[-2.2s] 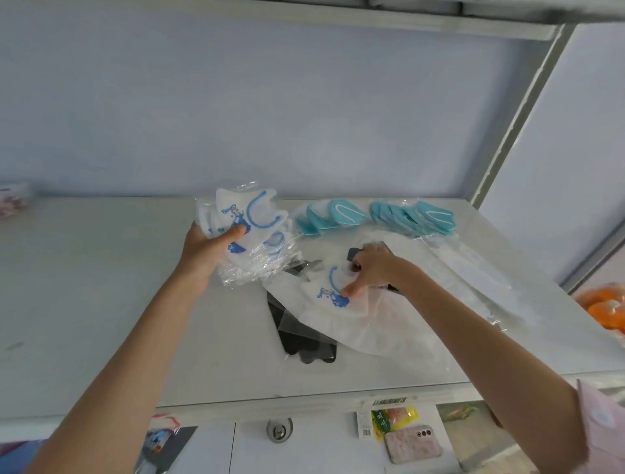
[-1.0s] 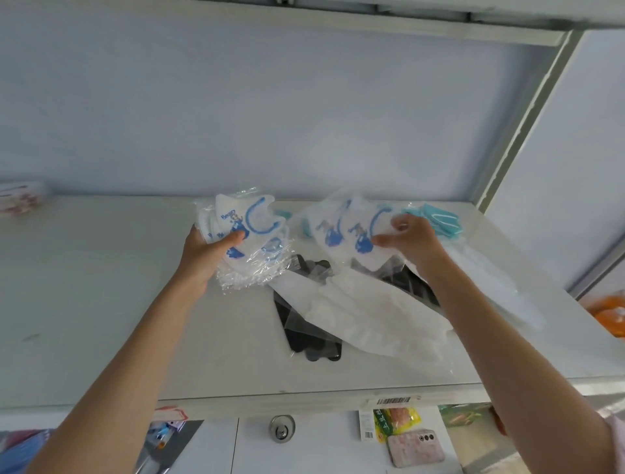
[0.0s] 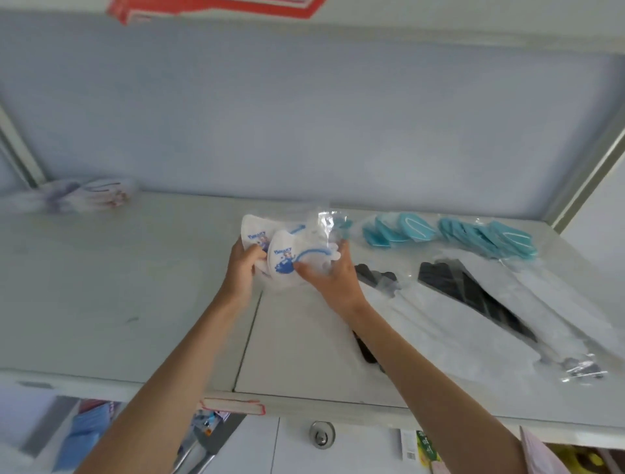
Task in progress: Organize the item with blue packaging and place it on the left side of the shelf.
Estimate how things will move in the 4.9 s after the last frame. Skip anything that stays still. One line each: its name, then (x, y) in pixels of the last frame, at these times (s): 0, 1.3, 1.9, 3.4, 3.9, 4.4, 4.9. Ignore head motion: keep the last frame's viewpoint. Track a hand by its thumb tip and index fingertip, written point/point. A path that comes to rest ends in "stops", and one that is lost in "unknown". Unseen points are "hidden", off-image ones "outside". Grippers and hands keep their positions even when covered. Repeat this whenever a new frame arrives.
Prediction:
stack of white masks with blue print: (285, 250) (256, 265) (258, 247) (169, 200) (167, 199) (160, 199) (160, 199)
left hand: (271, 253)/(275, 246) (220, 231)/(224, 220) (219, 230)/(226, 222) (149, 199)/(152, 203) (148, 183)/(149, 177) (225, 199)/(232, 200) (268, 219)/(272, 221)
right hand: (289, 265)/(320, 242) (261, 286)/(286, 256) (255, 276)/(276, 239) (161, 208)/(184, 205) (167, 188)/(197, 189) (312, 220)/(320, 227) (329, 232)/(347, 228)

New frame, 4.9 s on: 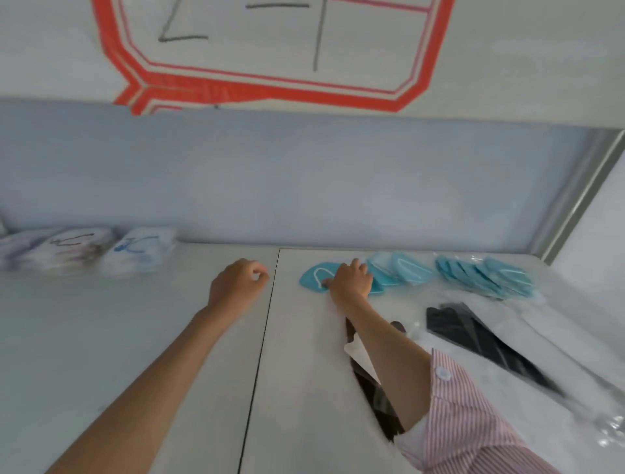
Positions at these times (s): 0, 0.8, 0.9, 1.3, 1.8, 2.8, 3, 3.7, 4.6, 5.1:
stack of teal packaged masks: (319, 278) (332, 294) (329, 296) (305, 282) (345, 275) (349, 283) (337, 281) (362, 280) (323, 271) (333, 281)
small bunch of teal packaged masks: (398, 271) (398, 271) (398, 271) (381, 274) (389, 279) (389, 276) (379, 273) (404, 284) (398, 253) (429, 283)
left hand: (263, 271)/(267, 272) (338, 301)/(303, 279) (336, 303)/(298, 275) (303, 274)/(296, 275) (337, 275)/(336, 272) (344, 278)/(334, 270) (336, 275)/(321, 269) (342, 259)/(351, 263) (322, 268)/(310, 261) (329, 274)/(315, 269)
right hand: (327, 278)/(345, 272) (414, 265)/(403, 259) (423, 263)/(415, 258) (400, 281)/(426, 270) (406, 295)/(410, 262) (383, 252)/(391, 239) (395, 272)/(410, 262) (382, 271)/(382, 249) (411, 247)/(421, 237) (436, 278)/(445, 267)

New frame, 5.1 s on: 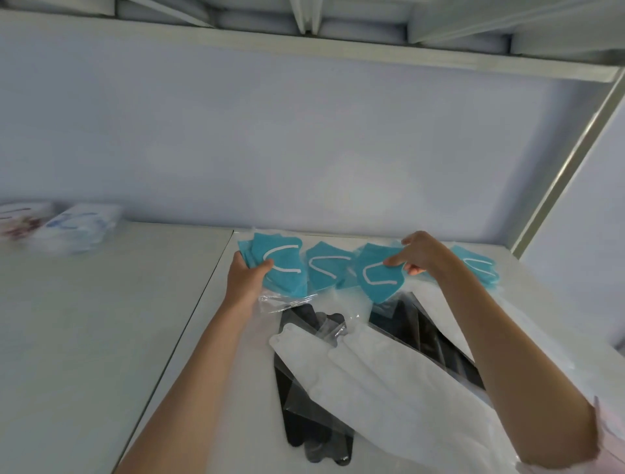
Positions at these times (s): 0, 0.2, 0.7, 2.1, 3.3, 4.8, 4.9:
stack of teal packaged masks: (276, 265) (272, 262) (291, 258) (224, 254) (232, 259) (271, 256) (270, 253)
small bunch of teal packaged masks: (379, 271) (379, 261) (345, 243) hidden hidden hidden hidden
left hand: (270, 258)/(258, 252) (268, 255)/(257, 248) (279, 246)/(280, 244) (220, 254)/(210, 242) (228, 258)/(218, 249) (257, 258)/(252, 245) (258, 266)/(250, 241)
right hand: (384, 265)/(397, 254) (394, 257)/(400, 255) (357, 236)/(361, 224) (316, 255)/(340, 252) (354, 248)/(369, 236) (291, 254)/(315, 231) (284, 253)/(293, 239)

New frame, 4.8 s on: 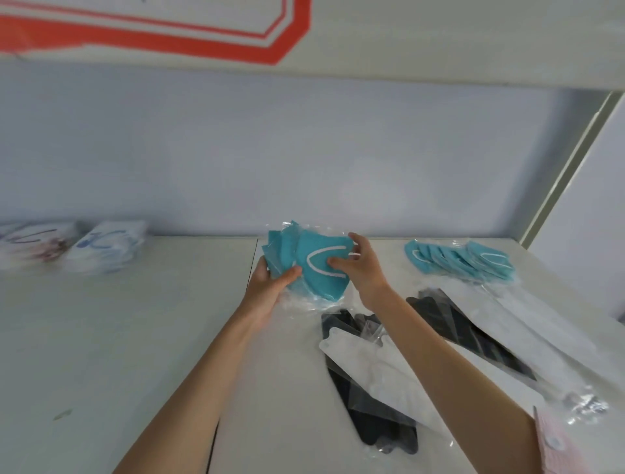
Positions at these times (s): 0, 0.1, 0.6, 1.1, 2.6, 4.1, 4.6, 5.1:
stack of teal packaged masks: (309, 263) (309, 260) (296, 272) (288, 279) (293, 279) (400, 250) (401, 255) (386, 253)
fanned bunch of teal packaged masks: (460, 260) (460, 260) (460, 260) (460, 260) (460, 260) (460, 260) (477, 261) (524, 261)
left hand: (299, 266)/(290, 254) (301, 274)/(290, 251) (280, 279)/(268, 246) (244, 260)/(252, 253) (240, 247)/(275, 246) (400, 243)/(391, 240) (398, 246)/(390, 242) (385, 246)/(375, 245)
right hand: (328, 260)/(346, 237) (323, 260)/(328, 245) (300, 287)/(321, 250) (295, 284)/(310, 254) (306, 269)/(310, 260) (513, 250)/(535, 264) (480, 268)/(488, 263) (501, 226)/(499, 215)

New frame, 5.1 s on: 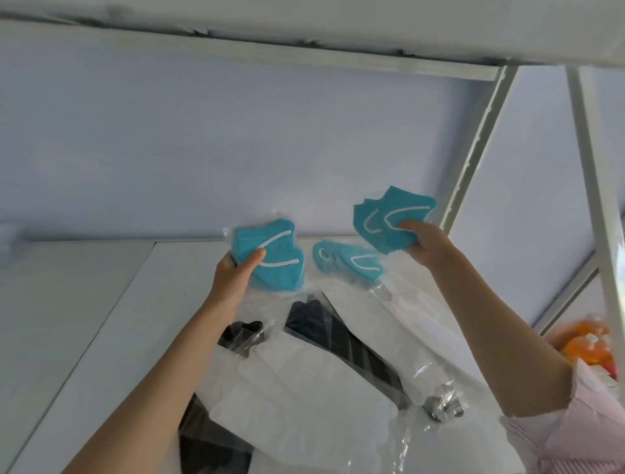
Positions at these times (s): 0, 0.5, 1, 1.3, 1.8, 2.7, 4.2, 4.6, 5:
stack of teal packaged masks: (268, 255) (293, 267) (237, 257) (235, 260) (226, 263) (166, 277) outside (46, 328) (47, 337)
fanned bunch of teal packaged masks: (348, 260) (348, 260) (346, 261) (334, 260) (326, 258) (231, 234) hidden hidden hidden
left hand: (263, 247)/(259, 246) (263, 233)/(292, 255) (235, 254)/(230, 250) (234, 257)/(227, 254) (223, 259)/(217, 256) (175, 266)/(174, 262) outside/(55, 282) (37, 288)/(47, 256) (42, 298)/(65, 284)
right hand: (394, 223)/(393, 212) (310, 274)/(316, 254) (365, 255)/(391, 257) (337, 264)/(370, 248) (333, 262)/(347, 249) (274, 227)/(263, 218) (54, 385)/(151, 294) (94, 353)/(143, 301) (87, 360)/(141, 309)

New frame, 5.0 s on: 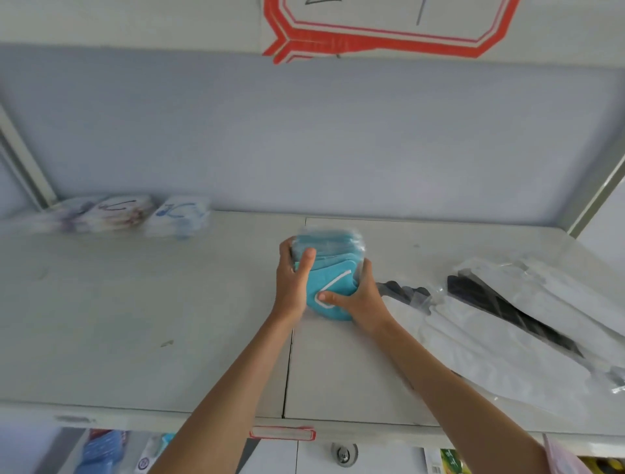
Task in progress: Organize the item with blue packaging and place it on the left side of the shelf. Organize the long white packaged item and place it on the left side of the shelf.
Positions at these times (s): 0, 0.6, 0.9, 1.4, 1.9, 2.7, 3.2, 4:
stack of teal packaged masks: (330, 274) (265, 246) (149, 246) outside outside outside hidden hidden
long white packaged gloves: (513, 342) (513, 342) (513, 342) (513, 342) (513, 342) (513, 342) (513, 342) (500, 317)
left hand: (315, 247)/(308, 240) (261, 251)/(247, 220) (168, 233)/(165, 220) outside/(25, 235) outside (46, 199)/(72, 207) (240, 246)/(240, 244) (378, 263)/(369, 265)
right hand: (318, 299)/(343, 266) (254, 274)/(274, 240) (165, 263)/(172, 237) (13, 267)/(25, 264) outside/(15, 265) (115, 219)/(148, 215) (298, 273)/(319, 266) (496, 312)/(517, 305)

